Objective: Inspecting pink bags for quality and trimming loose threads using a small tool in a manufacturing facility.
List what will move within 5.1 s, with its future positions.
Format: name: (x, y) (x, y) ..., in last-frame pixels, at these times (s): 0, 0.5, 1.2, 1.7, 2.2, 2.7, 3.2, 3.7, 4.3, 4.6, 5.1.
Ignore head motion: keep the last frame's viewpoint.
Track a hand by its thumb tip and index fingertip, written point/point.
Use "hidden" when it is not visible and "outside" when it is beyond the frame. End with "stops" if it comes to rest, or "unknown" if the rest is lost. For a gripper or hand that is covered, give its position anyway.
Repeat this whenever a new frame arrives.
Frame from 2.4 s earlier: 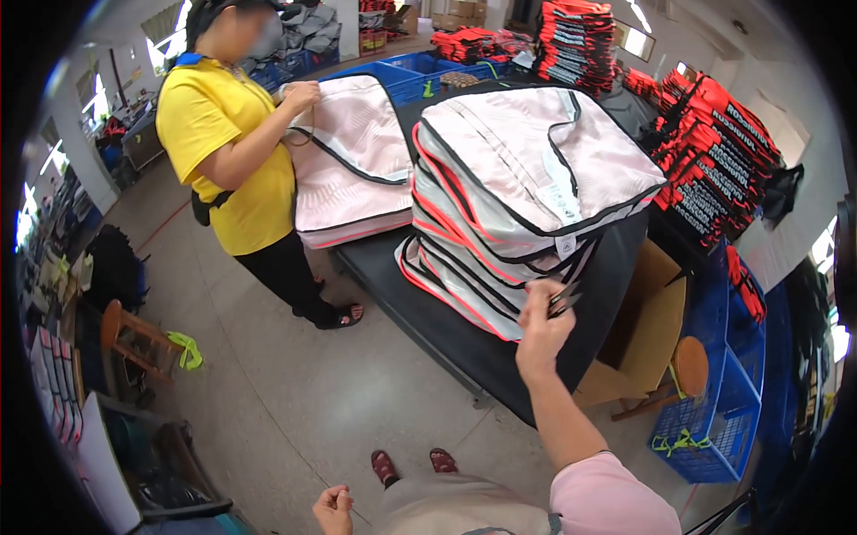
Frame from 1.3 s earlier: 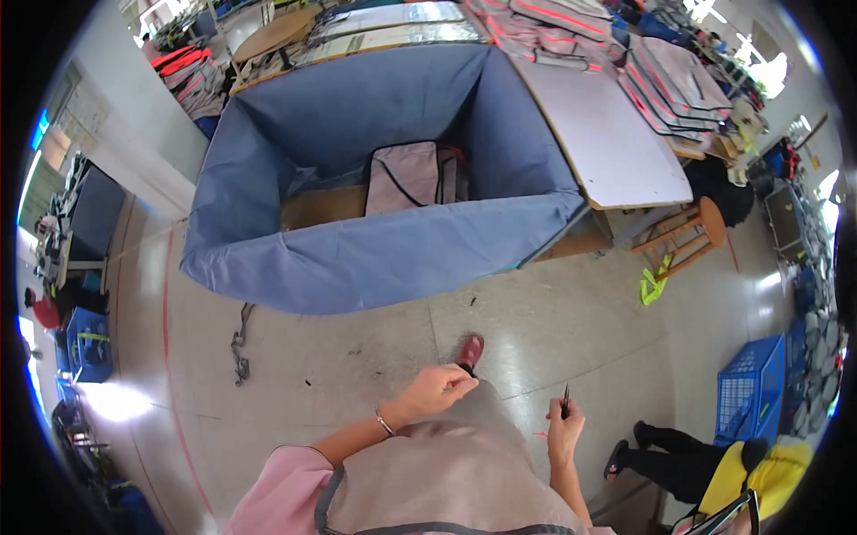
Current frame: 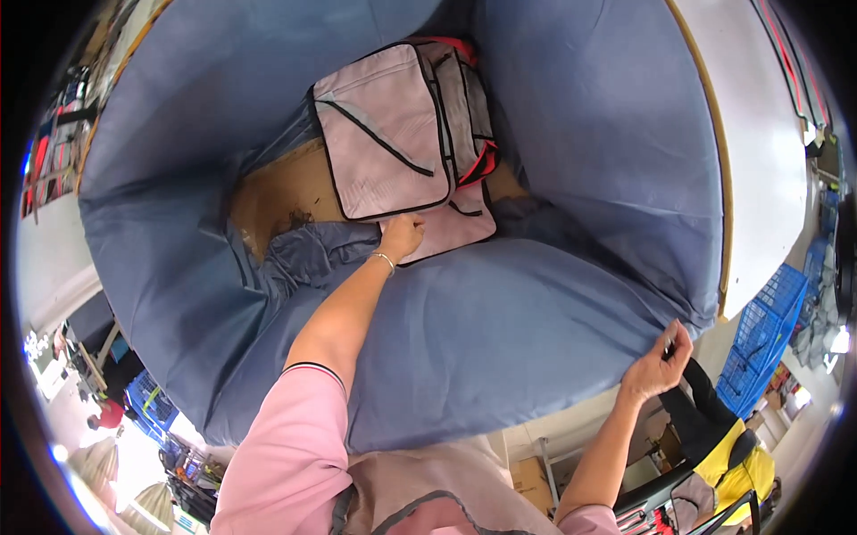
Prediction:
small metal thread snips: (668, 350) (677, 392) (652, 340) (651, 310) (635, 293) (669, 346) (686, 380) (716, 367) (725, 394) (695, 363) (646, 360)
pink bag with black trim: (383, 134) (395, 128) (321, 201) (375, 295) (355, 227) hidden (791, 211) (783, 248) hidden (798, 395) (798, 372)
left hand: (422, 227)/(421, 221) (442, 165)/(421, 163) (265, 227)/(275, 221) (316, 314)/(319, 310) (223, 253)/(237, 257) unknown
right hand: (669, 328)/(676, 324) (684, 366)/(684, 364) (650, 326)/(656, 319) (651, 309)/(659, 300) (639, 297)/(648, 291) (707, 357)/(700, 353) (688, 368)/(679, 372) (717, 356)/(705, 362) (725, 380)/(720, 377) (684, 354)/(682, 347) (649, 358)/(662, 347)

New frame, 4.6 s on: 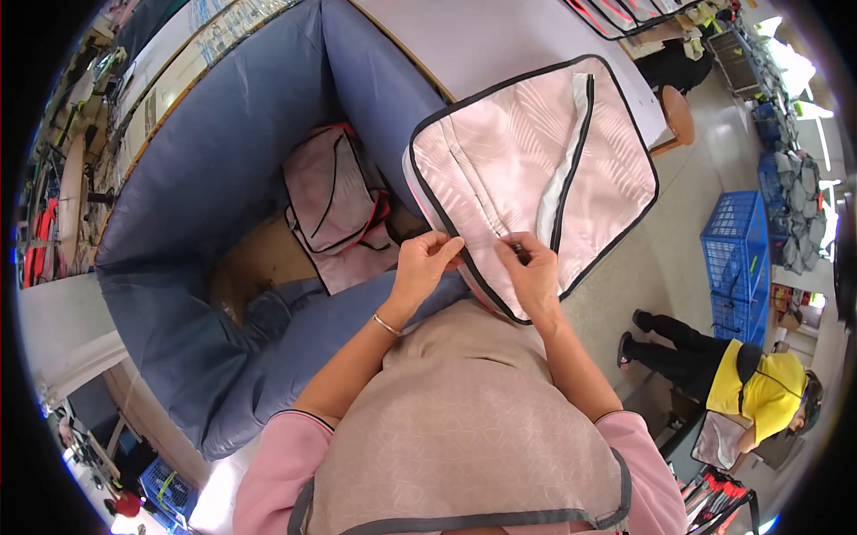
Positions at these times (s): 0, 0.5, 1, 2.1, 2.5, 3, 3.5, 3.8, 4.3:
small metal thread snips: (521, 251) (468, 263) (514, 227) (526, 217) (514, 208) (511, 199) (503, 206) (498, 201) (495, 200)
pink bag with black trim: (533, 183) (533, 181) (531, 183) (537, 173) (543, 172) (547, 177) (554, 180) stops
left hand: (461, 240)/(459, 247) (453, 241)/(458, 249) (452, 239)/(457, 247) (427, 181)/(401, 160) (447, 139)/(424, 123) (446, 163)/(453, 173) (461, 166)/(480, 180) stops
right hand: (498, 246)/(500, 244) (473, 261)/(476, 248) (496, 237)/(494, 244) (515, 213)/(508, 210) (495, 196)/(491, 184) (493, 188)/(488, 176) (499, 215)/(514, 202) stops

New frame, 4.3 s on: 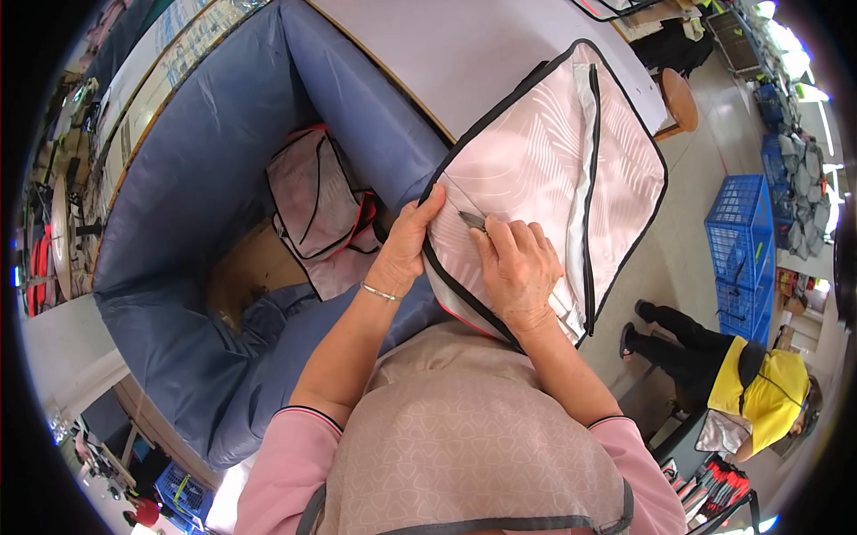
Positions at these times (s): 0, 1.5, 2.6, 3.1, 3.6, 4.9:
small metal thread snips: (477, 223) (537, 206) (536, 198) (520, 164) (606, 163) (489, 354)
pink bag with black trim: (546, 194) (543, 190) (512, 112) (506, 110) (492, 128) (501, 195)
left hand: (436, 184)/(461, 196) (465, 211)/(478, 198) (477, 201)/(488, 187) (485, 196)/(488, 188) (439, 259)/(433, 254) (386, 185)/(396, 184)
right hand: (481, 234)/(493, 225) (514, 199)/(529, 201) (523, 200)/(522, 171) (508, 170)/(526, 160) (581, 166)/(597, 162) (501, 353)/(490, 344)

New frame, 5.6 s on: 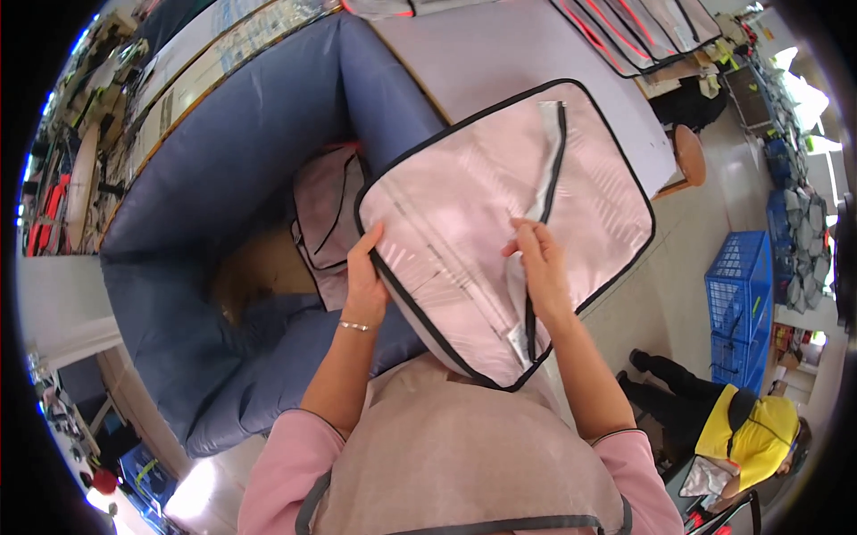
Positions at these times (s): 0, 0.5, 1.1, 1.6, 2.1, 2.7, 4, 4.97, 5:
small metal thread snips: (522, 241) (510, 244) (474, 269) (462, 258) (464, 256) (497, 244) (502, 241) (496, 271) (496, 271)
pink bag with black trim: (503, 227) (500, 220) (481, 202) (481, 197) (483, 194) (483, 195) stops
left hand: (380, 224)/(395, 219) (419, 253)/(432, 245) (448, 273)/(463, 259) (450, 275)/(457, 265) (450, 272)/(457, 264) (454, 274)/(463, 261) (446, 276)/(431, 262) (473, 274)/(471, 249) (473, 274)/(471, 249)
right hand: (520, 229)/(514, 222) (500, 236)/(495, 232) (474, 277)/(490, 262) (469, 269)/(483, 258) (470, 266)/(483, 255) (478, 257)/(492, 242) (504, 238)/(496, 242) (501, 285)/(515, 273) (501, 284)/(515, 273)

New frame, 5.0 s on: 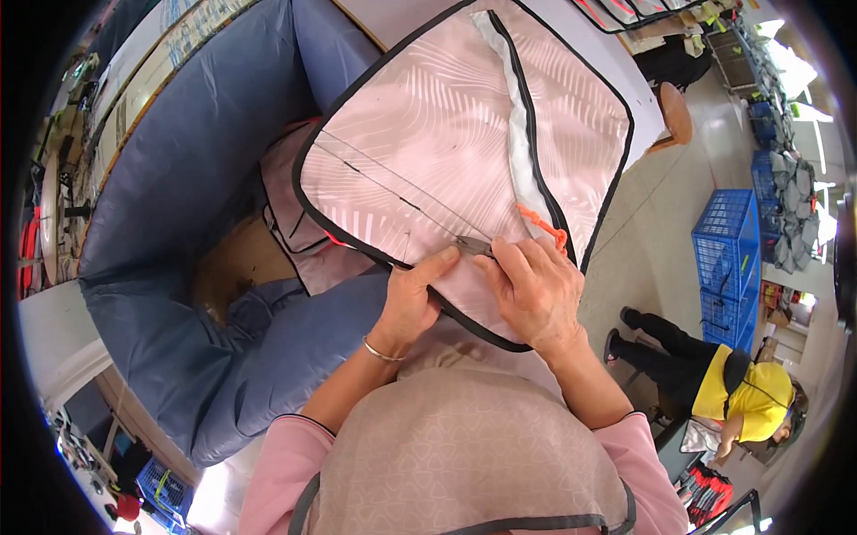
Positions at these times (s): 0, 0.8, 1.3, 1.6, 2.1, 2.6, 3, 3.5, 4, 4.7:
small metal thread snips: (478, 247) (480, 242) (491, 237) (489, 200) (486, 209) (475, 235) (474, 235) (468, 234) (501, 220) (515, 226)
pink bag with black trim: (466, 163) (463, 164) (463, 162) (464, 157) (466, 157) (466, 159) (465, 160) (465, 161) (457, 155) (463, 146)
left hand: (453, 252)/(449, 224) (447, 250)/(445, 224) (446, 248)/(445, 220) (448, 259)/(447, 231) (443, 253)/(444, 229) (441, 250)/(440, 226) (438, 251)/(438, 232) (438, 250)/(437, 231) (415, 231)/(409, 212) (449, 247)/(437, 226)
right hand: (485, 262)/(500, 249) (486, 255)/(504, 249) (488, 250)/(507, 237) (474, 207)/(498, 184) (471, 220)/(487, 194) (480, 246)/(495, 237) (479, 244)/(494, 238) (476, 245)/(488, 234) (491, 230)/(509, 214) (496, 239)/(513, 208)

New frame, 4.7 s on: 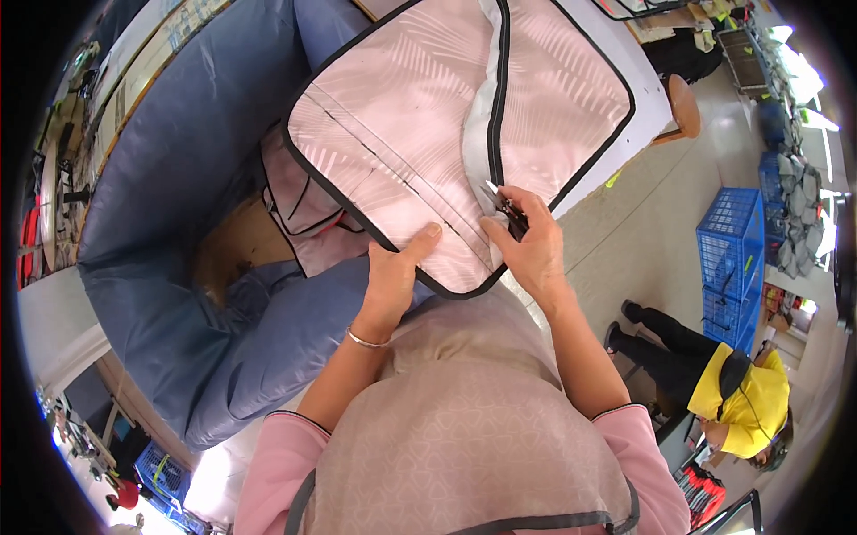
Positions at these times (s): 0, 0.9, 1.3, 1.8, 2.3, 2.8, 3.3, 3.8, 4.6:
small metal thread snips: (508, 210) (488, 225) (493, 227) (503, 228) (502, 228) (499, 227) (494, 225) (542, 220) (596, 216)
left hand: (438, 231)/(428, 209) (453, 229)/(454, 205) (462, 232)/(461, 210) (466, 231)/(459, 206) (462, 227)/(461, 207) (459, 227)/(455, 204) (457, 227)/(452, 203) (449, 228)/(445, 203) (381, 222)/(385, 215)
right hand: (487, 223)/(506, 191) (495, 238)/(510, 228) (498, 238)/(512, 230) (505, 235)/(520, 233) (504, 240)/(520, 230) (504, 238)/(519, 233) (500, 239)/(513, 228) (517, 222)/(538, 204) (581, 202)/(577, 209)

